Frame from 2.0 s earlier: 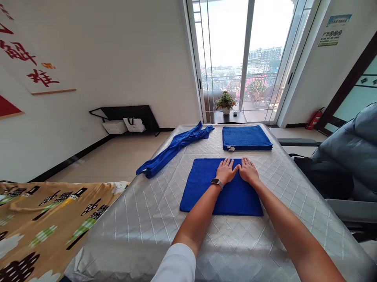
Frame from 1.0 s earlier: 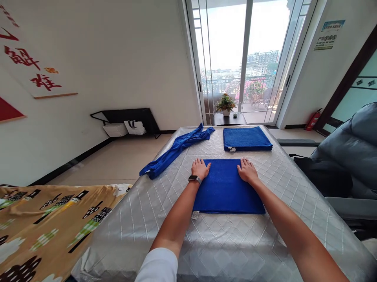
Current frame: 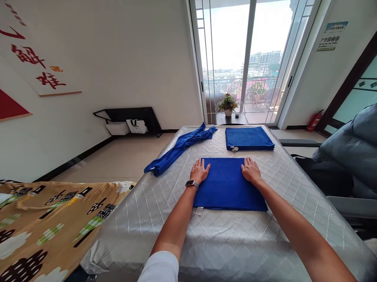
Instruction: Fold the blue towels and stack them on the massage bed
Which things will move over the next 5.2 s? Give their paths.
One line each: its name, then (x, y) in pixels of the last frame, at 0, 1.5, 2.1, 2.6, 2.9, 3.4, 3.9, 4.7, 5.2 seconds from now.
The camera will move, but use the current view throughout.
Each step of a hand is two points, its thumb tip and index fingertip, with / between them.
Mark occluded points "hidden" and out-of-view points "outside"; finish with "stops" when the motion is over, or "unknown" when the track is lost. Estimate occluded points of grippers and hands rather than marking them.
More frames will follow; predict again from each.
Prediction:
left hand: (210, 164)/(203, 159) (211, 180)/(204, 171) (250, 190)/(244, 178) (209, 200)/(202, 186) (209, 201)/(201, 186) (247, 190)/(241, 177) (207, 199)/(199, 185) (234, 176)/(230, 168) (217, 164)/(211, 159)
right hand: (242, 165)/(246, 159) (244, 178)/(248, 169) (245, 182)/(249, 172) (245, 182)/(250, 172) (246, 193)/(250, 181) (246, 194)/(250, 182) (246, 194)/(249, 182) (241, 164)/(244, 158) unknown

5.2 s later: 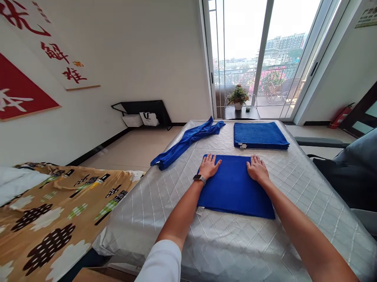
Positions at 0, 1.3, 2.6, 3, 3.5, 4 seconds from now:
left hand: (222, 161)/(216, 155) (244, 165)/(239, 158) (222, 165)/(214, 158) (239, 179)/(231, 168) (210, 181)/(202, 170) (259, 194)/(253, 178)

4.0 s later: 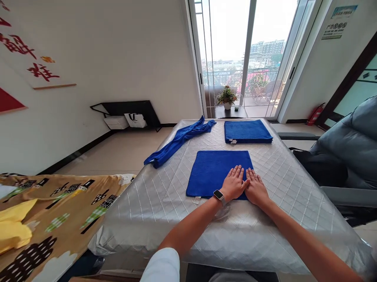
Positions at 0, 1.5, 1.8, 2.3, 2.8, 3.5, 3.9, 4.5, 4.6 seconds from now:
left hand: (248, 180)/(242, 168) (219, 201)/(219, 198) (218, 200)/(219, 200) (231, 200)/(230, 201) (232, 200)/(230, 202) (222, 187)/(218, 174) (202, 191)/(195, 179) (228, 164)/(222, 157) (217, 163)/(210, 157)
right hand: (243, 181)/(247, 171) (244, 199)/(243, 200) (243, 199)/(243, 200) (243, 200)/(242, 201) (240, 180)/(244, 170) (240, 182)/(246, 171) (238, 167)/(244, 159) (238, 166)/(244, 158) unknown

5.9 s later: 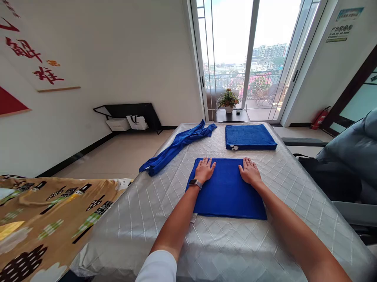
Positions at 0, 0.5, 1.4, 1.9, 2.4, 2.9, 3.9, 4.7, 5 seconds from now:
left hand: (216, 164)/(211, 159) (205, 165)/(200, 159) (206, 165)/(200, 158) (244, 167)/(240, 160) (211, 166)/(206, 160) (206, 167)/(199, 161) (212, 187)/(207, 176) (218, 194)/(216, 181) (244, 205)/(242, 190)
right hand: (240, 166)/(244, 159) (240, 166)/(244, 159) (240, 168)/(246, 161) (242, 170)/(245, 161) (240, 168)/(246, 161) (241, 172)/(246, 164) (241, 178)/(246, 169) (243, 197)/(248, 183) (244, 197)/(248, 184)

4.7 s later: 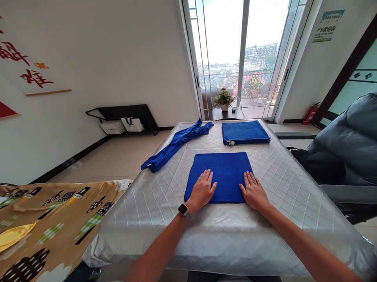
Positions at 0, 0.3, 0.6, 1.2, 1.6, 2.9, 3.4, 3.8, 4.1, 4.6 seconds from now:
folded blue towel: (221, 177) (221, 177) (221, 177) (221, 177) (222, 177) hidden hidden (287, 200) (249, 141) (246, 116)
left hand: (218, 183)/(215, 172) (242, 191)/(240, 178) (210, 199)/(208, 184) (191, 202)/(195, 201) (195, 205)/(194, 200) unknown
right hand: (241, 185)/(245, 173) (242, 185)/(245, 174) (241, 185)/(245, 174) (256, 202)/(253, 201) (257, 193)/(256, 196) unknown

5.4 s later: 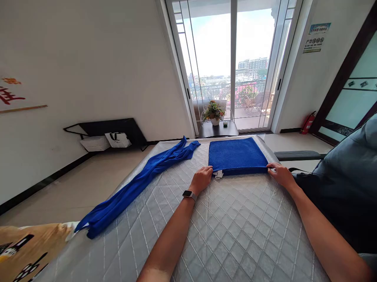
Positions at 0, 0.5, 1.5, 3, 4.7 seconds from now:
long loose blue towel: (141, 180) (141, 180) (97, 209) hidden hidden
left hand: (211, 173)/(214, 173) (205, 170)/(207, 167) (95, 216)/(96, 211) unknown
right hand: (269, 169)/(266, 167) (264, 170)/(263, 163) (307, 276)/(300, 260) unknown

